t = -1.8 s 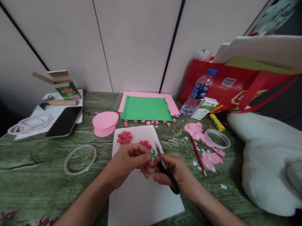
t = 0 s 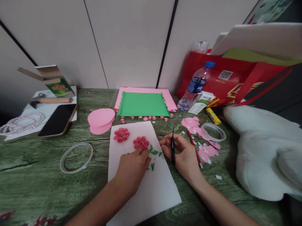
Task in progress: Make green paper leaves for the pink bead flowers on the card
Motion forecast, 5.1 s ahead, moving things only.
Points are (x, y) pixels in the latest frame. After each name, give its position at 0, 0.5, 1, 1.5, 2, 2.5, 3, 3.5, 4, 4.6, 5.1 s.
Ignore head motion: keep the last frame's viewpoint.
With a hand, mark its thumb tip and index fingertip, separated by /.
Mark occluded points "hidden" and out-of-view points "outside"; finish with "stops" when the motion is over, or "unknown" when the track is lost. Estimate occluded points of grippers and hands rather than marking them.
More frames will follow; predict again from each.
black-handled scissors: (173, 148) (171, 147) (164, 158) (173, 146) (177, 142) (170, 151) (173, 148) (172, 151) (164, 159) (161, 166) (162, 167)
green paper leaf: hidden hidden hidden (159, 174) (156, 163) (152, 151) (155, 152) (154, 155) (150, 146) (150, 149) (150, 149)
left hand: (147, 158)/(148, 157) (142, 163)/(144, 164) (146, 159)/(147, 162) (144, 161)/(149, 158) (158, 178)/(153, 184) (148, 158)/(150, 160) (154, 158)/(154, 155) (155, 153)/(154, 158) (148, 144)/(147, 150) (152, 150)/(148, 156) (151, 150)/(148, 154)
right hand: (161, 146)/(166, 139) (160, 147)/(164, 141) (149, 162)/(153, 153) (160, 146)/(164, 141) (163, 142)/(169, 138) (154, 156)/(160, 146) (157, 150)/(162, 144) (156, 154)/(161, 147) (152, 167)/(153, 157) (150, 189)/(149, 167) (151, 186)/(151, 169)

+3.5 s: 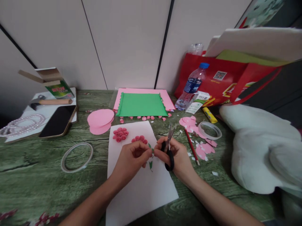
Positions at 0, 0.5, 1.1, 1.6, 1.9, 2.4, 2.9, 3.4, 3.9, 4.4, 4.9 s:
black-handled scissors: (168, 149) (162, 156) (158, 162) (159, 164) (160, 164) (160, 164) (159, 164) (159, 165) (159, 165) (168, 153) (171, 150)
green paper leaf: (152, 153) (148, 144) (148, 147) (148, 147) (148, 147) (147, 146) (147, 146) (147, 147) (147, 148) (152, 155) (154, 151)
left hand: (153, 150)/(152, 156) (146, 142)/(145, 148) (149, 147)/(146, 153) (149, 148)/(146, 152) (148, 149)/(145, 152) (148, 148)/(144, 152) (147, 147)/(144, 151) (147, 149)/(143, 152) (145, 150)/(143, 155) (154, 156)/(150, 159) (157, 152)/(154, 157)
right hand: (153, 152)/(159, 145) (149, 163)/(151, 155) (148, 184)/(147, 164) (149, 182)/(149, 166) (149, 181)/(150, 167) (148, 182)/(150, 169) (148, 183)/(151, 171) (147, 178)/(151, 171) (147, 183)/(152, 173) (150, 161)/(158, 153) (155, 154)/(161, 151)

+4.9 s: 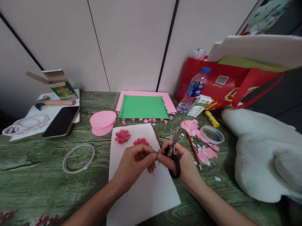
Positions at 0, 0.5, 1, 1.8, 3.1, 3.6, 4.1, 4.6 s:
black-handled scissors: (173, 153) (161, 164) (160, 167) (160, 168) (175, 149) (178, 146) (172, 150) (171, 149)
green paper leaf: (156, 154) (148, 146) (151, 150) (151, 152) (149, 151) (144, 161) stops
left hand: (159, 155)/(156, 159) (151, 148)/(146, 151) (154, 153)/(149, 158) (155, 156)/(148, 160) (150, 155)/(147, 159) (137, 166)/(139, 167) (131, 165)/(136, 163) (135, 171)/(146, 158)
right hand: (157, 156)/(163, 153) (149, 177)/(151, 165) (148, 183)/(153, 170) (149, 188)/(151, 173) (161, 149)/(163, 147) (165, 141)/(167, 138) (161, 147)/(161, 142) (161, 146)/(161, 139)

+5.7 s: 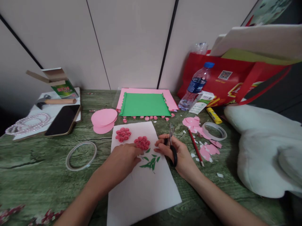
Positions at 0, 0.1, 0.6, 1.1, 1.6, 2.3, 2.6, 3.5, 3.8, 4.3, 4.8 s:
black-handled scissors: (172, 146) (172, 146) (173, 146) (167, 153) (172, 150) (162, 162) stops
green paper leaf: (146, 159) (146, 159) (149, 156) (153, 154) (156, 152) (150, 144) (152, 147) (152, 144) stops
left hand: (138, 159)/(144, 159) (141, 160)/(148, 158) (143, 155)/(146, 158) (150, 155)/(156, 156) (156, 152)/(155, 156) (152, 145)/(149, 150) (154, 148)/(149, 153) (153, 145)/(150, 151) stops
right hand: (159, 145)/(160, 139) (159, 145)/(160, 139) (159, 146)/(161, 140) (153, 160)/(157, 151) (157, 153)/(161, 147) (150, 177)/(151, 163) (151, 183)/(150, 167) (153, 182)/(154, 168) (151, 180)/(154, 168) stops

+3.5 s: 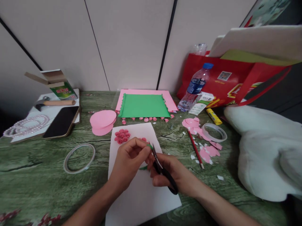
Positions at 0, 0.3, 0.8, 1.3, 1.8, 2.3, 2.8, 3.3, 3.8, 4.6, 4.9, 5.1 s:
black-handled scissors: (161, 168) (161, 167) (161, 167) (160, 167) (161, 166) (161, 167) (161, 170) (161, 173) (161, 177) (169, 159) (170, 157) (169, 152)
green paper leaf: (151, 147) (150, 146) (150, 147) (150, 147) (149, 146) (149, 147) (148, 148) (146, 152) (143, 157) (146, 157) (153, 161) (158, 170)
left hand: (151, 148)/(148, 154) (152, 147)/(148, 154) (152, 147)/(149, 155) (151, 148)/(149, 155) (151, 148)/(148, 155) (151, 148)/(147, 154) (150, 150)/(145, 155) (148, 155)/(142, 158) (144, 161)/(140, 161) (146, 161)/(143, 163) (152, 160)/(152, 163) (135, 149)/(136, 154)
right hand: (151, 186)/(153, 171) (149, 184)/(152, 171) (149, 184)/(153, 171) (149, 184)/(155, 172) (148, 183)/(154, 174) (147, 186)/(155, 177) (148, 188)/(155, 180) (148, 195)/(156, 184) (150, 203)/(157, 190) (153, 169)/(159, 165) (152, 165)/(160, 161) (157, 153)/(162, 152)

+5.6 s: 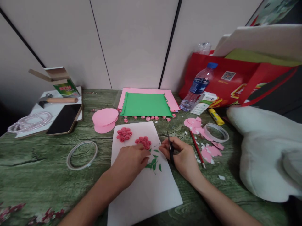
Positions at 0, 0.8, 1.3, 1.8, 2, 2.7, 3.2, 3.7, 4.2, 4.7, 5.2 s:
black-handled scissors: (170, 150) (173, 146) (171, 151) (174, 147) (173, 148) (173, 148) (174, 149) (168, 155) (165, 162) (165, 165) (166, 167)
green paper leaf: hidden hidden (155, 152) (157, 148) (156, 149) (156, 151) (156, 149) (153, 146) (152, 147) (153, 151) (154, 152)
left hand: (145, 157)/(146, 161) (143, 157)/(146, 159) (149, 154)/(151, 155) (155, 152)/(156, 149) (157, 152)/(157, 151) (156, 149)/(154, 153) (158, 151)/(156, 154) (155, 145)/(152, 149) (153, 147)/(149, 153) (153, 151)/(149, 156) (152, 153)/(150, 157)
right hand: (160, 148)/(163, 146) (158, 148)/(165, 143) (157, 153)/(161, 146) (158, 151)/(164, 143) (159, 152)/(162, 144) (157, 153)/(162, 146) (158, 152)/(163, 146) (153, 159)/(156, 152) (154, 177)/(152, 164) (156, 179)/(154, 170) (156, 183)/(154, 173)

